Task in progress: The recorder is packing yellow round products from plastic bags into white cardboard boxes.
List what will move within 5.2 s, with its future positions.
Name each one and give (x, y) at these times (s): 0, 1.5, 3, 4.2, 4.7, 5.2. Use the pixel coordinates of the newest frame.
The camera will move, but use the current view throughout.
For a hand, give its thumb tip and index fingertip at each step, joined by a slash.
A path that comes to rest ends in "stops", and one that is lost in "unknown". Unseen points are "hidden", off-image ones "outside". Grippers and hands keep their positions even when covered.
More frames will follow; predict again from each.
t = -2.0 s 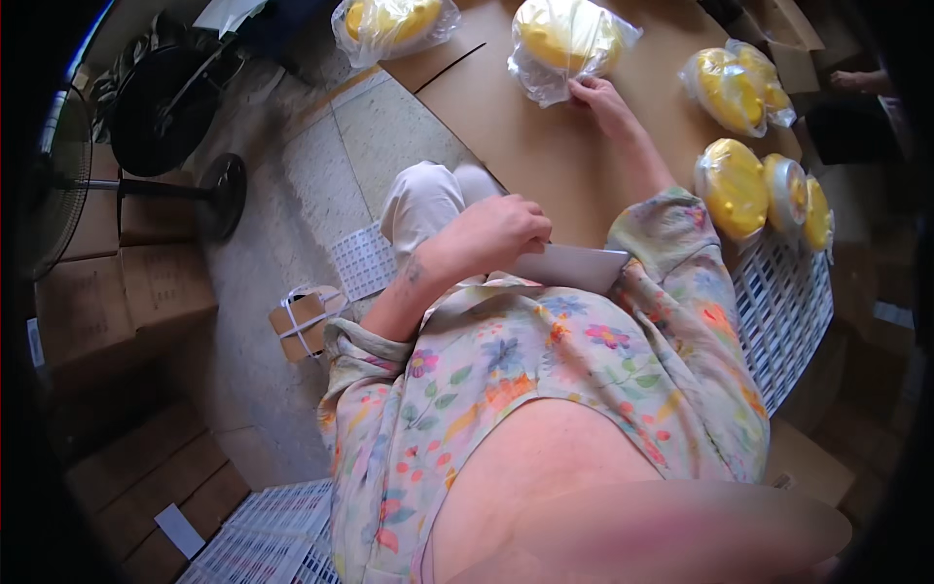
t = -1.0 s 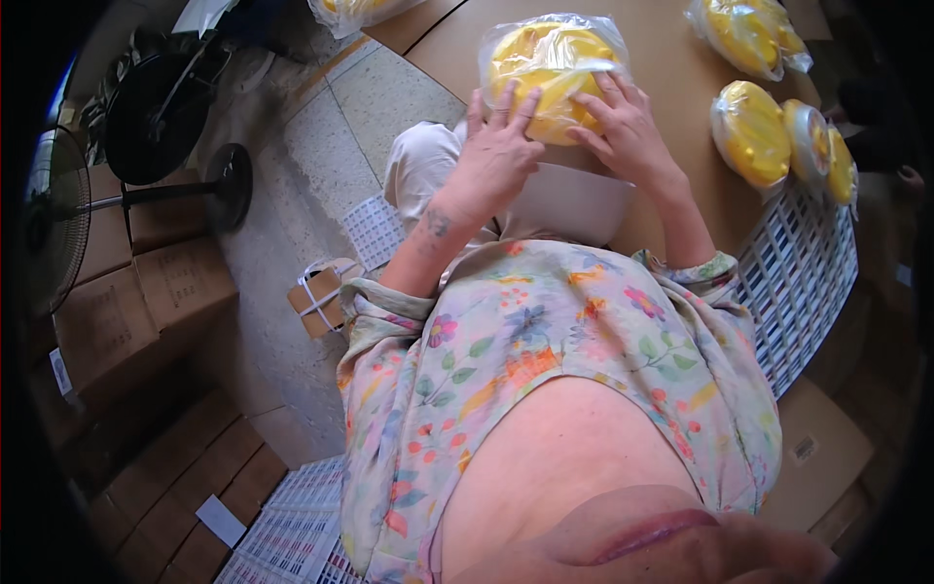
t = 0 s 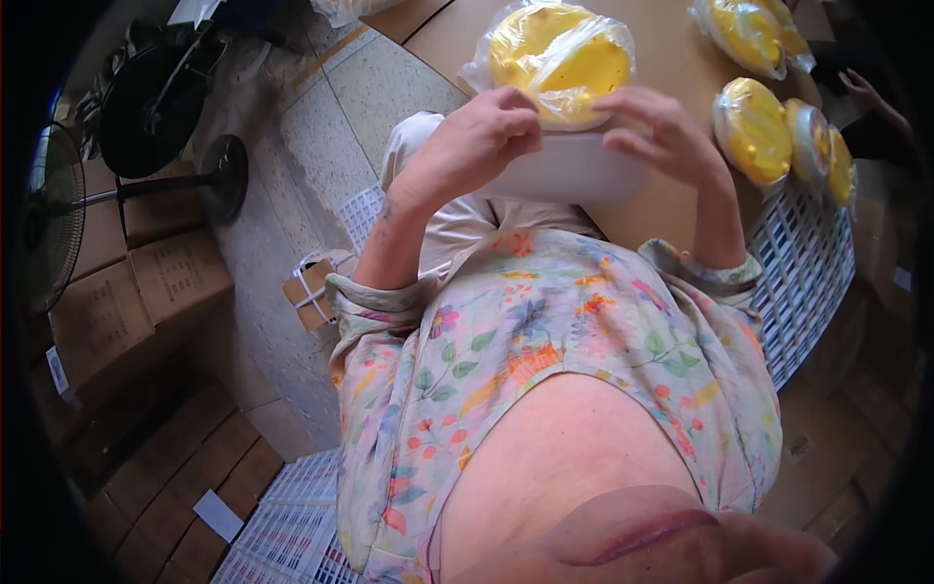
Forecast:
white sticker sheet: (563, 168) (560, 174) (609, 159) stops
left hand: (536, 151)/(536, 143) (557, 128)/(549, 125) (562, 130)/(570, 110) (570, 121)/(570, 116) stops
right hand: (608, 144)/(598, 110) (605, 125)/(610, 111) (595, 50)/(595, 42) (594, 50)/(596, 45) (594, 56)/(596, 45) (596, 48)/(596, 33)

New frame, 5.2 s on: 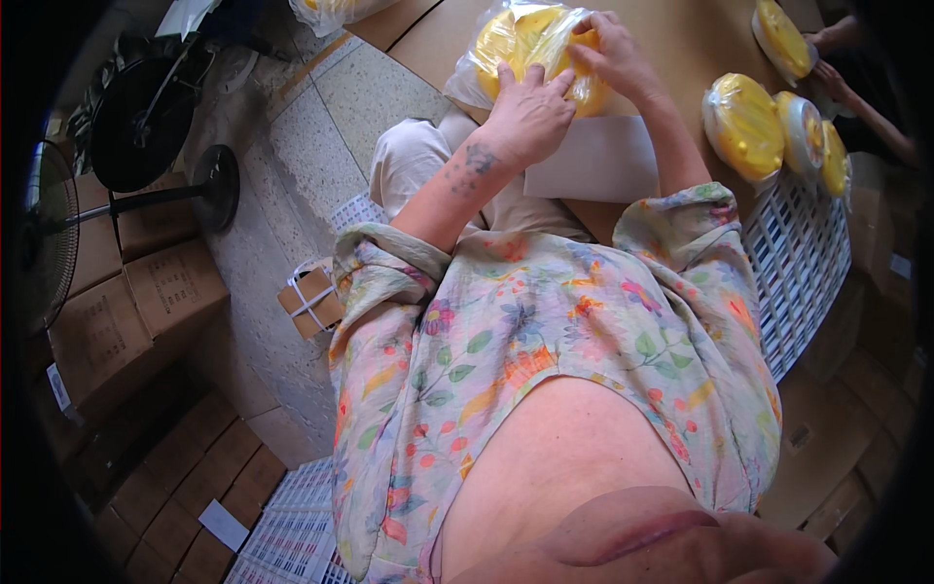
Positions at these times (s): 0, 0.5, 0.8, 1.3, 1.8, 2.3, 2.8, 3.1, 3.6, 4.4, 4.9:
bagged yellow round product: (536, 57) (542, 64) outside outside stops
bagged yellow round product: (337, 10) (337, 10) (337, 10) (337, 10) (337, 10) (337, 10) outside outside (557, 61) (564, 41) (710, 40)
white sticker sheet: (593, 159) (615, 199) (612, 194) (600, 186) (570, 184) (553, 170) (559, 172) (554, 183) (593, 198) stops
left hand: (557, 117)/(557, 109) (574, 197)/(574, 195) (563, 201)/(559, 196) (550, 192)/(549, 188) (532, 187)/(528, 181) (518, 177)/(516, 170) (522, 182)/(522, 173) (525, 171)/(523, 156) (563, 157)/(566, 145) (548, 184)/(543, 175) (536, 190)/(532, 182)
right hand: (578, 44)/(579, 29) (528, 124)/(490, 96) (580, 52)/(556, 17) (544, 40)/(532, 21) outside outside outside outside (643, 77)/(625, 69) (526, 99)/(498, 64) (587, 52)/(576, 34)

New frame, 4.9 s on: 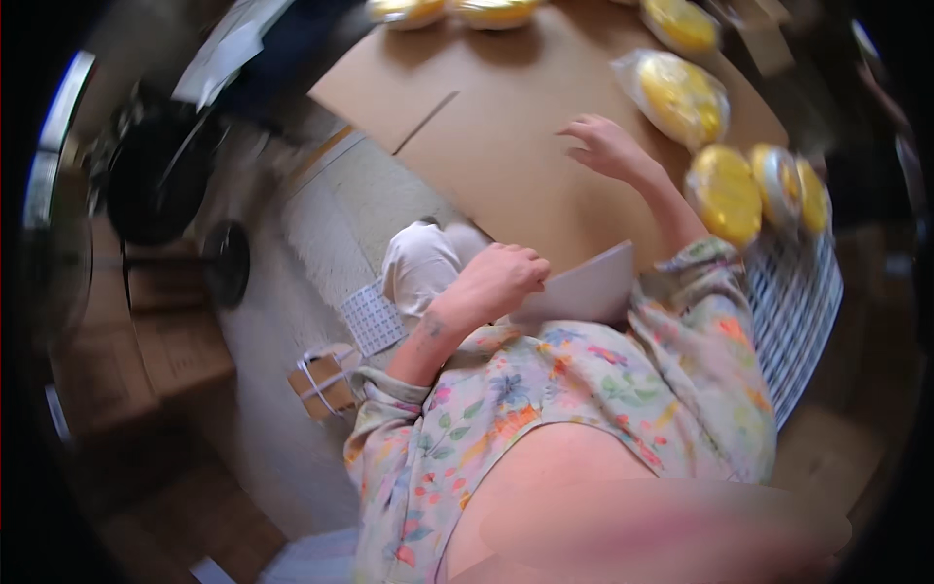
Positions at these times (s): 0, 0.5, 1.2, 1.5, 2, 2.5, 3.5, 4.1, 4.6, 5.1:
bagged yellow round product: (725, 194) (722, 196) (657, 199) (659, 204) (659, 203) (651, 190) (454, 105) (362, 151) (557, 247) (573, 219)
white sticker sheet: (581, 289) (590, 294) (596, 304) (601, 285) (602, 292) (570, 260) (363, 172) (268, 277) (368, 369) (450, 335)
left hand: (534, 291)/(530, 284) (533, 289)/(532, 281) (585, 239)/(582, 220) (614, 214)/(608, 190) (618, 215)/(602, 207) (616, 171)/(607, 182) (368, 38)/(357, 66) (221, 112)/(210, 146) (439, 133)/(410, 169) (542, 120)/(507, 146)
right hand: (573, 151)/(562, 133) (744, 180)/(759, 171) (683, 186)/(683, 178) (684, 188)/(682, 178) (685, 188)/(683, 180) (671, 183)/(674, 169) (463, 115)/(458, 58) (481, 250)/(468, 242) (598, 121)/(568, 111) (624, 140)/(535, 129)

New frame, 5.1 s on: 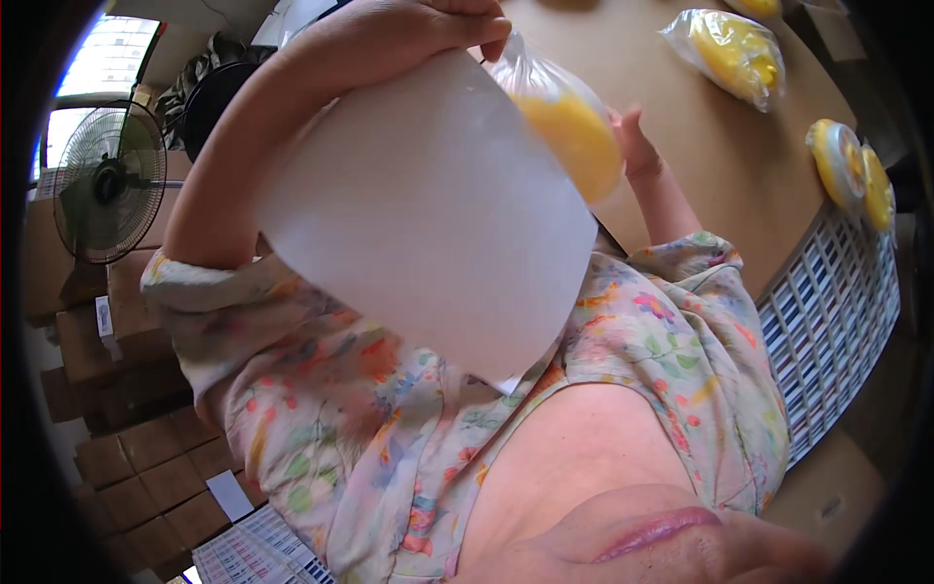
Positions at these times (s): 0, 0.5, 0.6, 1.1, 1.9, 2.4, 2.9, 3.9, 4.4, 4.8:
bagged yellow round product: (566, 134) (622, 57) (621, 75) (617, 143) (619, 167) (617, 152) (598, 117) (582, 103) stops
white sticker sheet: (433, 216) (552, 146) (543, 160) (522, 228) (519, 237) (525, 236) (523, 233) (599, 197) (607, 207) (598, 210)
left hand: (507, 33)/(486, 59) (519, 16)/(529, 30) (518, 36)/(535, 51) (577, 158)/(572, 109) (587, 178)/(596, 143) (579, 185)/(584, 174) (576, 163)/(591, 149) (561, 156)/(568, 138) (593, 165)/(594, 161) (594, 169)/(592, 164)
right hand: (639, 85)/(559, 81) (662, 93)/(622, 79) (680, 97)/(643, 77) (601, 219)/(590, 203) (634, 162)/(640, 140) (633, 219)/(626, 185) (639, 173)/(619, 149) (638, 167)/(628, 155) (615, 158)/(608, 144) (609, 168)/(602, 153)

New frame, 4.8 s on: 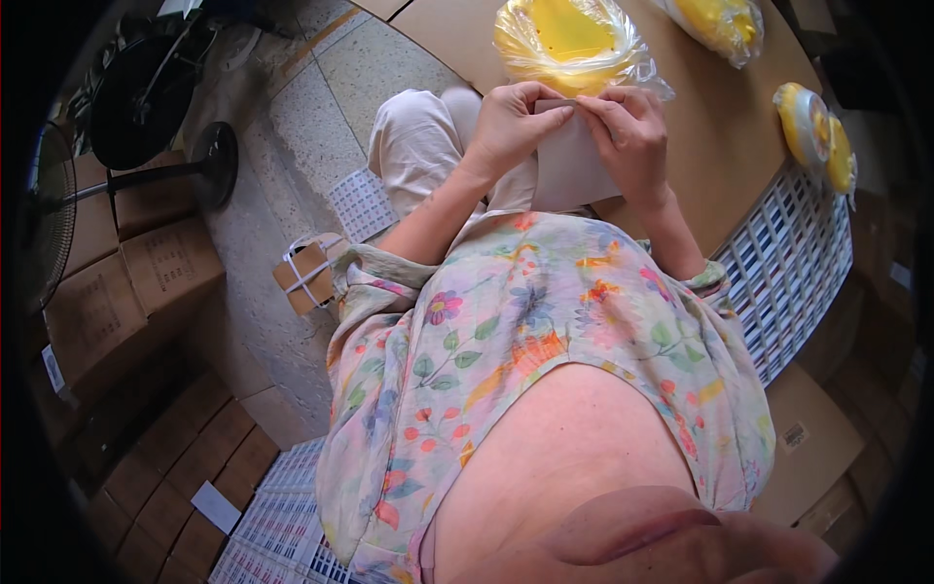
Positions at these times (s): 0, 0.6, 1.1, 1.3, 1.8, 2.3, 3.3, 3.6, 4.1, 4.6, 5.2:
bagged yellow round product: (571, 42) (571, 42) (563, 43) (563, 46) (563, 45) (561, 44) (561, 41) (561, 41) (565, 41) (566, 34) (618, 3)
white sticker sheet: (575, 156) (570, 159) (601, 147) (602, 148) (601, 147) (602, 148) (599, 146) (598, 146) (602, 147) (604, 141) (605, 164)
left hand: (572, 111)/(568, 105) (570, 113)/(567, 104) (579, 102)/(574, 91) (580, 110)/(580, 91) (578, 110)/(577, 93) (577, 111)/(575, 96) (572, 106)/(573, 92) (571, 103)/(572, 86) (571, 105)/(572, 86) (563, 113)/(568, 98) (561, 161)/(558, 154)
right hand: (589, 112)/(585, 96) (584, 110)/(589, 101) (591, 44)/(593, 42) (600, 46)/(608, 47) (597, 49)/(608, 50) (593, 50)/(603, 51) (593, 53)/(604, 53) (593, 53)/(604, 53) (597, 57)/(610, 51) (587, 58)/(586, 30) (608, 47)/outside

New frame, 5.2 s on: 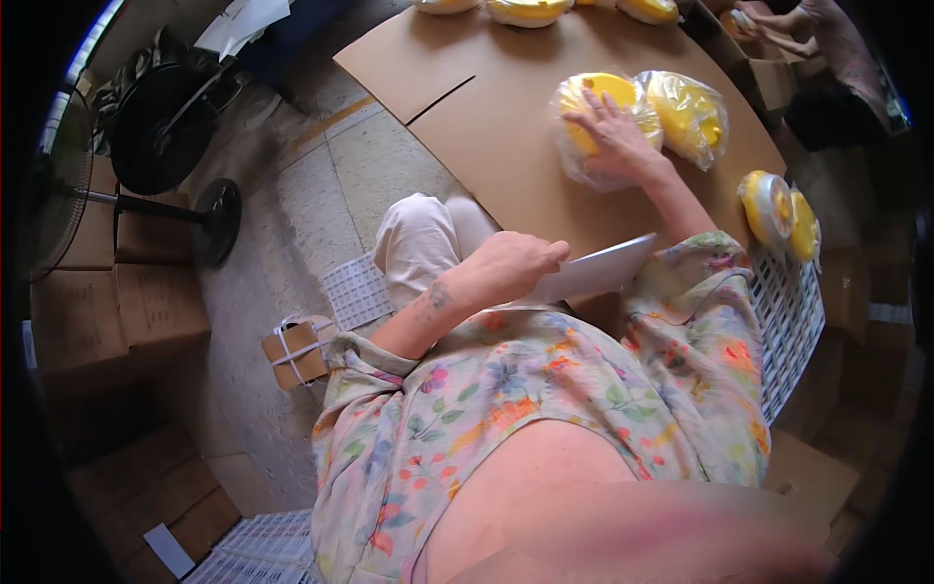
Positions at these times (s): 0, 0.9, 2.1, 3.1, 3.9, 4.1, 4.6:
bagged yellow round product: (606, 126) (682, 122) (682, 122) (682, 122) (682, 122) (682, 122) hidden
bagged yellow round product: (768, 207) (770, 203) (775, 224) (731, 212) (730, 187) (736, 184) (755, 147)
white sticker sheet: (588, 273) (581, 250) (557, 241) (598, 180) stops
left hand: (550, 270)/(547, 263) (520, 221)/(519, 217) (496, 205)/(495, 204) (600, 160)/(596, 120) (634, 117)/(633, 113) (622, 118)/(629, 114) (611, 31)/(581, 47)
right hand: (593, 161)/(568, 116) (744, 210)/(753, 191) (820, 237)/(818, 228) (783, 214)/(771, 198) (725, 209)/(711, 162) (723, 210)/(723, 153) (715, 164)/(755, 119)

